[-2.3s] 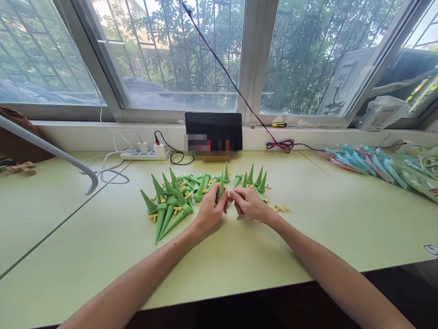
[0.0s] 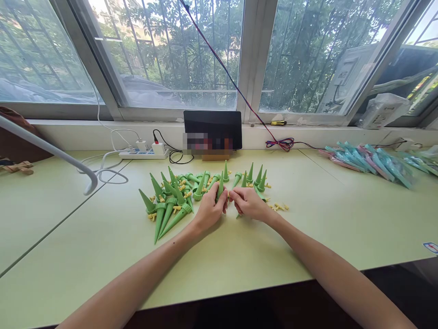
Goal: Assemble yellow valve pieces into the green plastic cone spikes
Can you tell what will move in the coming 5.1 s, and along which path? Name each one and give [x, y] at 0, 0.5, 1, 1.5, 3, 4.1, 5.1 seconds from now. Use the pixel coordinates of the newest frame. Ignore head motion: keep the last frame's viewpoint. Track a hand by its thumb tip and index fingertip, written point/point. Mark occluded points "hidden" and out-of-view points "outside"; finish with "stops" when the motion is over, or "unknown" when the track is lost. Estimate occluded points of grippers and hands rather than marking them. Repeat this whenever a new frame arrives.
right hand: [229, 192]/[234, 204] [230, 192]/[234, 204] [230, 192]/[234, 204] [228, 192]/[233, 204] [227, 193]/[230, 195] [226, 194]/[231, 199] [228, 189]/[234, 202]

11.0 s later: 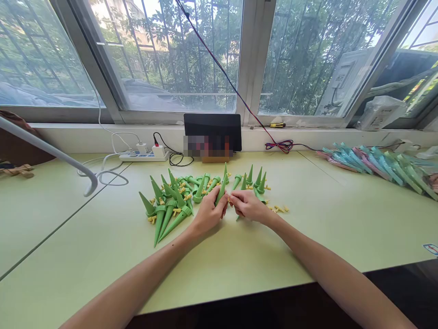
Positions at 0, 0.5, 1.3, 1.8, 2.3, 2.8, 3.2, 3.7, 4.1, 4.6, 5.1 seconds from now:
right hand: [227, 198]/[235, 206] [227, 197]/[235, 207] [226, 197]/[235, 207] [227, 197]/[234, 207] [227, 197]/[233, 207] [226, 198]/[233, 207] [226, 196]/[233, 206] [230, 191]/[234, 203] [231, 189]/[237, 202] [232, 189]/[237, 200] [233, 189]/[234, 197]

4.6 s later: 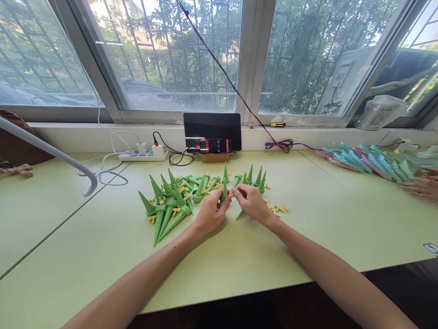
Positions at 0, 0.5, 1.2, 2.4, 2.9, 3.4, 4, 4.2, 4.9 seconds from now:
green plastic cone spike: [224, 193] [227, 196] [226, 199] [219, 191] [209, 187] [211, 189] [213, 193] stops
left hand: [232, 196]/[228, 203] [233, 199]/[225, 207] [231, 200]/[228, 207] [223, 192]/[223, 193] [211, 189]/[211, 184] [213, 191]/[213, 183] [221, 191]/[220, 187] [220, 191]/[220, 187] [216, 191]/[216, 184]
right hand: [232, 189]/[237, 200] [233, 189]/[234, 197] [231, 195]/[235, 198] [234, 188]/[235, 197] [233, 188]/[235, 200] [232, 190]/[234, 201] [232, 190]/[237, 203] [231, 191]/[239, 204] [227, 205]/[221, 200]

